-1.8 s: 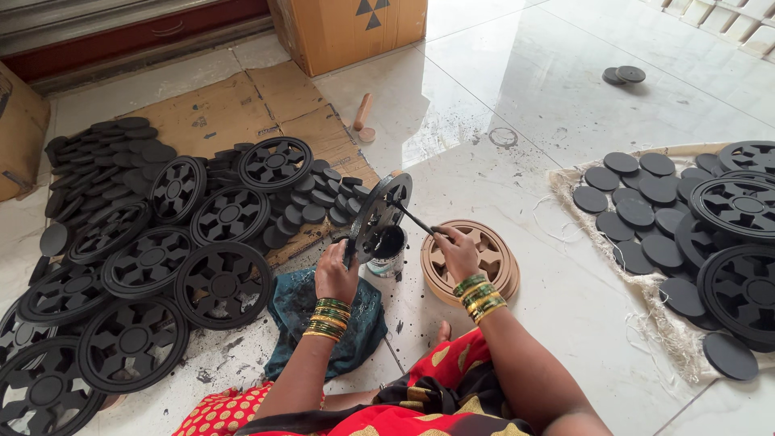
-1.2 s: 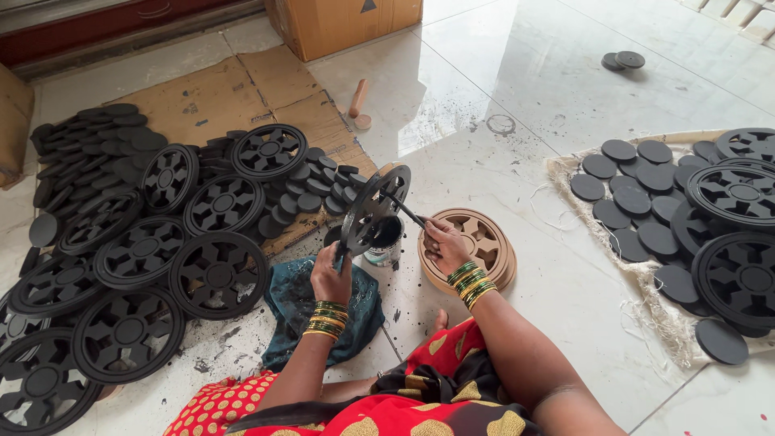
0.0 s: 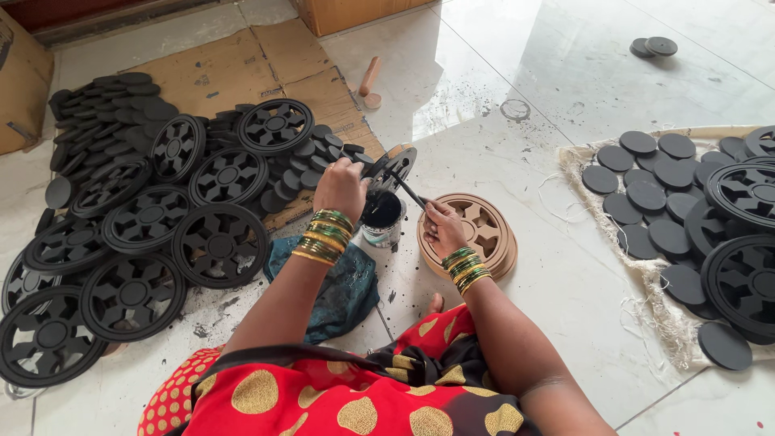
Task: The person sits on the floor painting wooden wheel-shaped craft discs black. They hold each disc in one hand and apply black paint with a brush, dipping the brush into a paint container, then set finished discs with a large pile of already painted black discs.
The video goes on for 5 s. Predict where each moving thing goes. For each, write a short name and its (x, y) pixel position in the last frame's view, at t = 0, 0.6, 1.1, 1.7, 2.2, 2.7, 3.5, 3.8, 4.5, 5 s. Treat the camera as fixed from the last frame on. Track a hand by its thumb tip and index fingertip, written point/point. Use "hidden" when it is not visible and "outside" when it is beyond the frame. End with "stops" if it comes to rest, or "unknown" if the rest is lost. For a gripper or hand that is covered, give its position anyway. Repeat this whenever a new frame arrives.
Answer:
thin black paintbrush: (413, 195) (425, 206) (402, 206) (407, 219) (409, 209) (405, 207) (402, 213) (391, 216) (417, 194) (409, 190)
left hand: (367, 182)/(359, 169) (369, 176)/(361, 172) (369, 174)/(364, 172) (362, 171)/(362, 171) (361, 162)/(352, 159) (360, 161)/(353, 158) (360, 162)/(353, 159) (360, 162)/(352, 159) (357, 161)/(350, 158) (355, 171)/(352, 163)
right hand: (423, 196)/(415, 195) (440, 213)/(443, 210) (394, 218)/(391, 213) (415, 220)/(415, 215) (415, 215)/(416, 208) (407, 213)/(405, 203) (409, 214)/(406, 210) (397, 222)/(394, 214) (427, 201)/(427, 195) (418, 194)/(417, 185)

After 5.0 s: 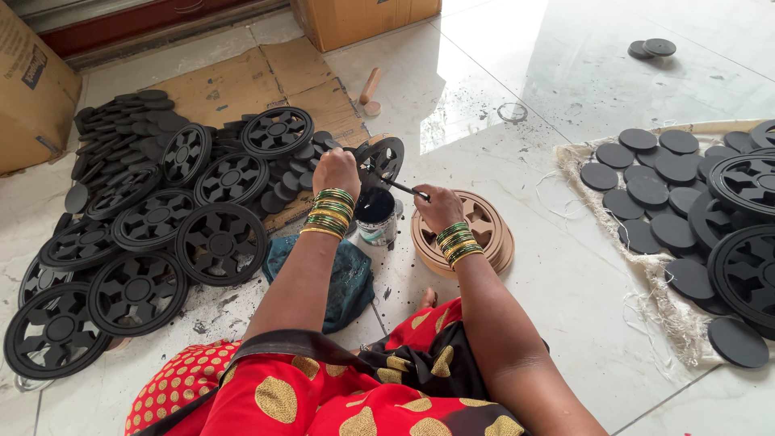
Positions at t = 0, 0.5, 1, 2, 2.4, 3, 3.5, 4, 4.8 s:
thin black paintbrush: (404, 189) (410, 185) (406, 190) (398, 198) (399, 203) (397, 214) (400, 201) (397, 200) (386, 205)
right hand: (414, 192)/(413, 184) (419, 189)/(417, 184) (417, 189)/(415, 186) (406, 209)/(411, 208) (406, 211)/(411, 211) (403, 215)/(408, 217) (409, 209)/(414, 213) (404, 208)/(408, 207) (390, 208)/(391, 204)

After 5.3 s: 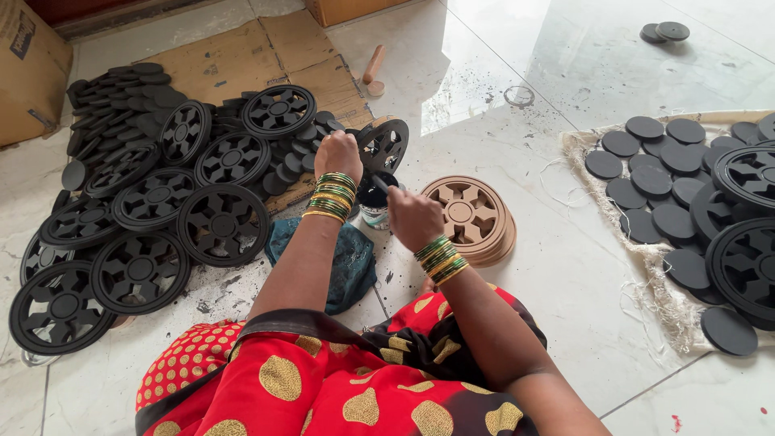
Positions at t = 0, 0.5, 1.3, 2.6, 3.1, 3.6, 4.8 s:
thin black paintbrush: (384, 187) (395, 172) (397, 161) (400, 155) (394, 165) (407, 165) (401, 163)
right hand: (388, 197)/(394, 198) (406, 183)/(405, 178) (413, 168)/(412, 163) (414, 161)/(411, 160) (408, 173)/(406, 170) (424, 176)/(421, 173) (417, 168)/(417, 170)

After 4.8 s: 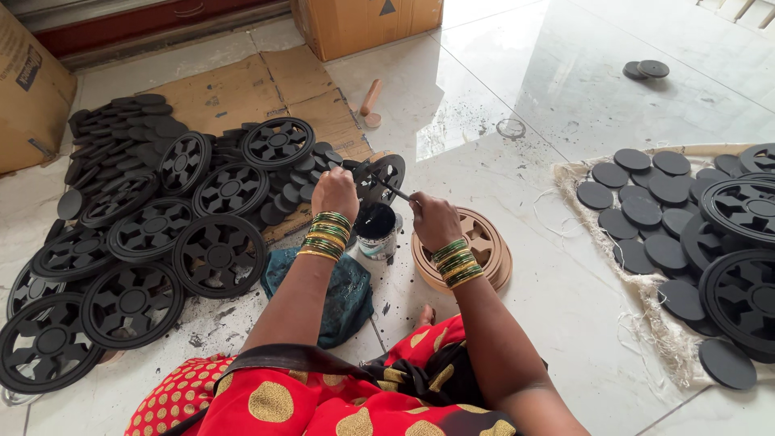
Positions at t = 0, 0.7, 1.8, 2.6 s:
thin black paintbrush: (397, 193) (410, 182) (407, 181) (414, 183)
right hand: (414, 198)/(414, 200) (421, 202)/(416, 189) (424, 200)/(412, 187) (428, 207)/(423, 197)

